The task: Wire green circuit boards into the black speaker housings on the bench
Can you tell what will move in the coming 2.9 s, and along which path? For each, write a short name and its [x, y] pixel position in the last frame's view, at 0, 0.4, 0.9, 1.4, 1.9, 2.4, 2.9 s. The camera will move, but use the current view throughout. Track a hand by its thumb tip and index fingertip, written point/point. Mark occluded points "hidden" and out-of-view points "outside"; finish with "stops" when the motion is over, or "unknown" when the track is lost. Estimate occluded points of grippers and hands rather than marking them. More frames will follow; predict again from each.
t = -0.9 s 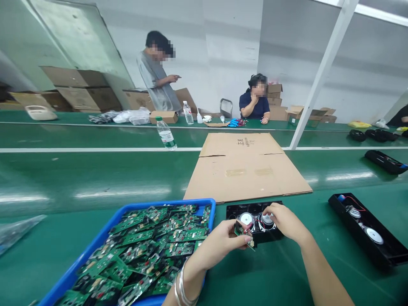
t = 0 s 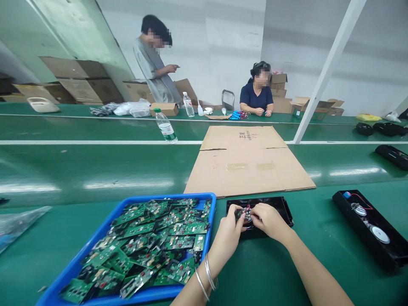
small green circuit board: [244, 216] [244, 216] [244, 216] [246, 217] [252, 217] stops
left hand: [244, 212]/[244, 211] [246, 216]/[247, 213] [247, 214]/[247, 214] [252, 215]/[250, 210] [254, 213]/[253, 210] stops
right hand: [252, 215]/[252, 220] [251, 215]/[249, 216] [249, 216]/[245, 213] [278, 220]/[273, 227] [264, 216]/[261, 218] stops

